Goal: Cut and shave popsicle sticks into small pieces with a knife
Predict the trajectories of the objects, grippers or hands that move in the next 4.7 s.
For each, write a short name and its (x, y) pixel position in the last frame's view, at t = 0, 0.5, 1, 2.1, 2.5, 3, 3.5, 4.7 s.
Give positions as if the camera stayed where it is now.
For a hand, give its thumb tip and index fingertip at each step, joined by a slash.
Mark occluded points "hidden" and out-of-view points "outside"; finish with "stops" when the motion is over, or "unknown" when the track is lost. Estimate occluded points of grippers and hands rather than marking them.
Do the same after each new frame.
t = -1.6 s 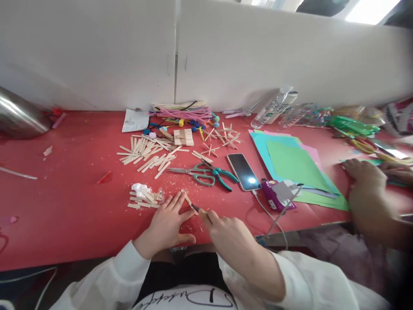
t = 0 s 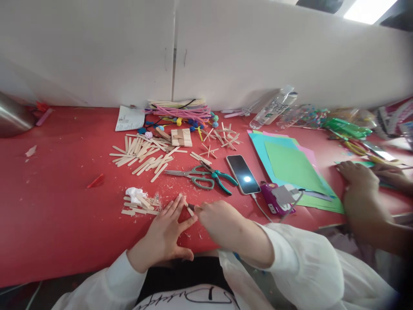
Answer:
green and black utility knife: hidden (229, 219) (204, 189) (191, 164) (190, 165) (187, 169) (194, 161) (195, 166)
wooden popsicle stick: (190, 209) (189, 210) (185, 205) (178, 163) (181, 164) (178, 175) (178, 164) (180, 171)
left hand: (195, 262)/(196, 217) (193, 239)/(193, 212) (176, 203)/(175, 206) (179, 172)/(177, 172) (178, 175)/(181, 171) (180, 176)/(183, 177) (180, 172)/(178, 173) (184, 175)/(181, 174)

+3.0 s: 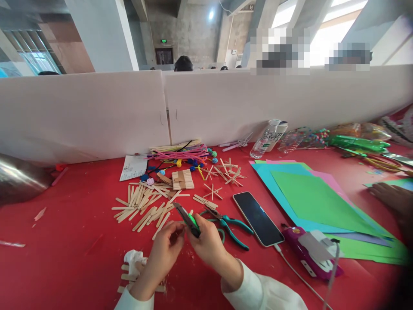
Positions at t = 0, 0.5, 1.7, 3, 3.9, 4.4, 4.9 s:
green and black utility knife: (190, 222) (197, 213) (199, 219) (198, 223) (226, 277) (227, 301) (221, 288)
wooden popsicle stick: (182, 231) (181, 217) (182, 228) (177, 222) (202, 269) (203, 267) (204, 266)
left hand: (183, 233)/(188, 233) (183, 228)/(182, 229) (187, 234)/(184, 230) (177, 224)/(175, 231) (193, 270)/(194, 269) (197, 268)/(196, 276) (196, 267)/(200, 273)
right hand: (189, 230)/(191, 233) (187, 221)/(191, 222) (189, 225)/(194, 226) (195, 229)/(192, 222) (231, 285)/(215, 254) outside/(216, 290) outside/(215, 285)

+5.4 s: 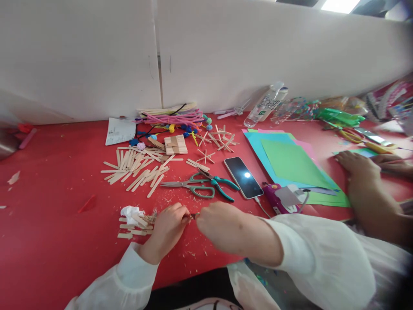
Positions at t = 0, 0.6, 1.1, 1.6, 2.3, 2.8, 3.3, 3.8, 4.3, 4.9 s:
green and black utility knife: (197, 216) (215, 230) (207, 224) (214, 226) (225, 229) (221, 229) (218, 228) stops
right hand: (209, 233)/(206, 238) (220, 234)/(203, 226) (221, 234)/(207, 226) unknown

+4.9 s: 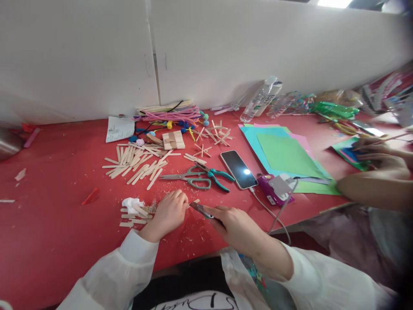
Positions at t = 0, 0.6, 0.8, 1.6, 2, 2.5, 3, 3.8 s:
green and black utility knife: (212, 216) (211, 217) (211, 216) (206, 212) (191, 206) (212, 204) (210, 210) (208, 210)
right hand: (214, 219)/(201, 210) (214, 220)/(200, 210) (215, 218)/(198, 203) (215, 215)/(199, 209) (211, 210)/(205, 218) (209, 205)/(203, 211) (213, 214)/(199, 209) (211, 212)/(202, 211)

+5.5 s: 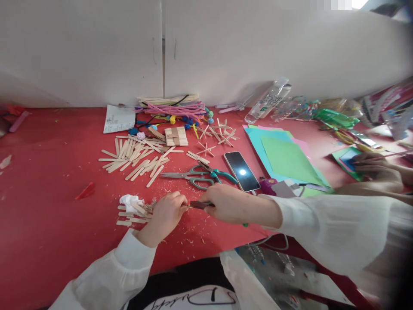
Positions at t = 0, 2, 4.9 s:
green and black utility knife: (208, 205) (215, 220) hidden
left hand: (186, 204)/(185, 209) (201, 212)/(188, 206) (187, 203)/(185, 207)
right hand: (212, 208)/(210, 217) (217, 222)/(207, 214) unknown

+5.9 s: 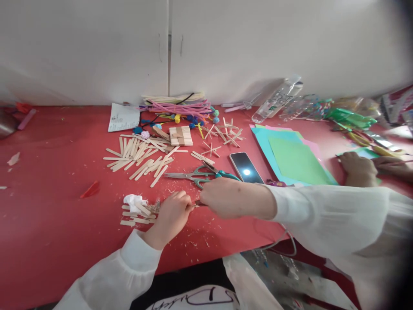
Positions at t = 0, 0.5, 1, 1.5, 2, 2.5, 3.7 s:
green and black utility knife: (200, 203) (221, 207) (222, 213) (220, 213) (215, 210) (207, 206) hidden
left hand: (188, 205)/(189, 210) (191, 204)/(189, 211) (192, 204)/(189, 210) (193, 205)/(189, 210) (192, 204)/(189, 210) (191, 203)/(188, 211) (200, 212)/(188, 206)
right hand: (216, 203)/(216, 212) (220, 209)/(216, 217) (224, 216)/(209, 211) (223, 216)/(205, 207) (222, 213)/(216, 216) (217, 209)/(217, 217) unknown

